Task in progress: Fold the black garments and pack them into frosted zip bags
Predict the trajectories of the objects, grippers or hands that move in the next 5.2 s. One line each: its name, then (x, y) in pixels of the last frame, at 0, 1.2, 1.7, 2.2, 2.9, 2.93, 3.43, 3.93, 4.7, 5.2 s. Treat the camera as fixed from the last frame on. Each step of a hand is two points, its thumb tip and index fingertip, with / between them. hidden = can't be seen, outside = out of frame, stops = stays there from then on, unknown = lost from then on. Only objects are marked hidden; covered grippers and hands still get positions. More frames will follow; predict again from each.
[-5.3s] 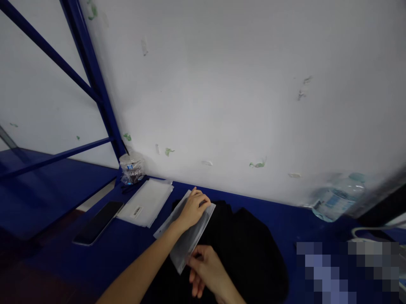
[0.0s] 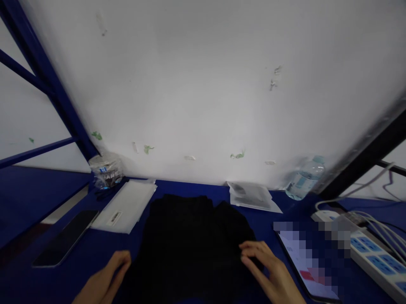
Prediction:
frosted zip bag with barcode label: (126, 206) (126, 206) (126, 206) (126, 206) (126, 206) (126, 206) (126, 206) (122, 204) (149, 215) (167, 222)
black garment: (190, 262) (198, 243) (184, 244) (192, 245) (179, 251) (178, 251) (186, 246) (186, 247) (195, 237) (187, 241)
left hand: (127, 268)/(132, 262) (163, 218)/(162, 222) (161, 218)/(162, 221) (168, 227)/(167, 230) (170, 228)/(168, 232) (170, 228)/(168, 232) (144, 211)/(144, 211) (140, 207)/(141, 211) unknown
right hand: (244, 257)/(240, 258) (241, 209)/(243, 209) (201, 223)/(200, 226) (223, 214)/(227, 212) (168, 247)/(172, 236) (176, 242)/(178, 233) (196, 238)/(205, 231) (198, 238)/(203, 233) (206, 225)/(202, 223) (192, 244)/(186, 234)

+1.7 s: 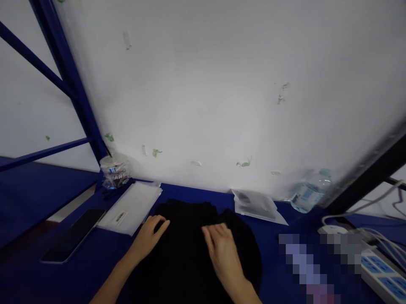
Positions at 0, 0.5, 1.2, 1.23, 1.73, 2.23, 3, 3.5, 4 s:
frosted zip bag with barcode label: (131, 208) (131, 208) (131, 208) (131, 208) (131, 208) (131, 205) (156, 217) (174, 225) (175, 235)
black garment: (189, 249) (196, 251) (183, 256) (182, 256) (190, 252) (191, 253) (201, 243) (192, 247) (199, 241)
left hand: (167, 221)/(168, 225) (174, 230)/(172, 233) (175, 232)/(173, 236) (175, 232)/(173, 236) (151, 213)/(150, 213) (148, 209)/(148, 213) unknown
right hand: (207, 229)/(206, 232) (229, 221)/(232, 220) (174, 251)/(178, 240) (182, 246)/(184, 237) (201, 244)/(210, 237) (204, 244)/(208, 240) (213, 231)/(208, 230) (198, 249)/(192, 239) (211, 239)/(205, 229)

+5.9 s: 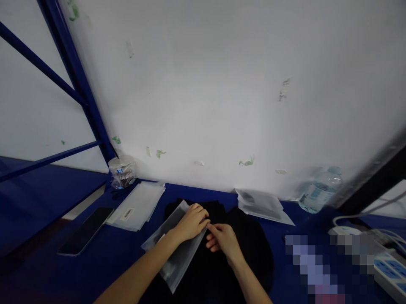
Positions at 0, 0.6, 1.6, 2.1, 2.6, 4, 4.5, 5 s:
frosted zip bag with barcode label: (177, 245) (176, 244) (177, 242) (221, 210) (265, 199) stops
black garment: (180, 245) (178, 243) (180, 240) (223, 208) (266, 199) stops
black garment: hidden hidden hidden (206, 252) (206, 252) (202, 254) (200, 270) (198, 268)
left hand: (210, 218)/(212, 218) (206, 212)/(205, 218) (189, 228)/(195, 215) (181, 234)/(182, 213) (172, 233)/(176, 217) (168, 246)/(177, 229) unknown
right hand: (206, 221)/(206, 229) (201, 226)/(202, 232) (190, 232)/(194, 240) (237, 214)/(233, 212) (263, 202)/(264, 215) (240, 221)/(234, 218) (250, 301)/(243, 289) (247, 259)/(247, 263)

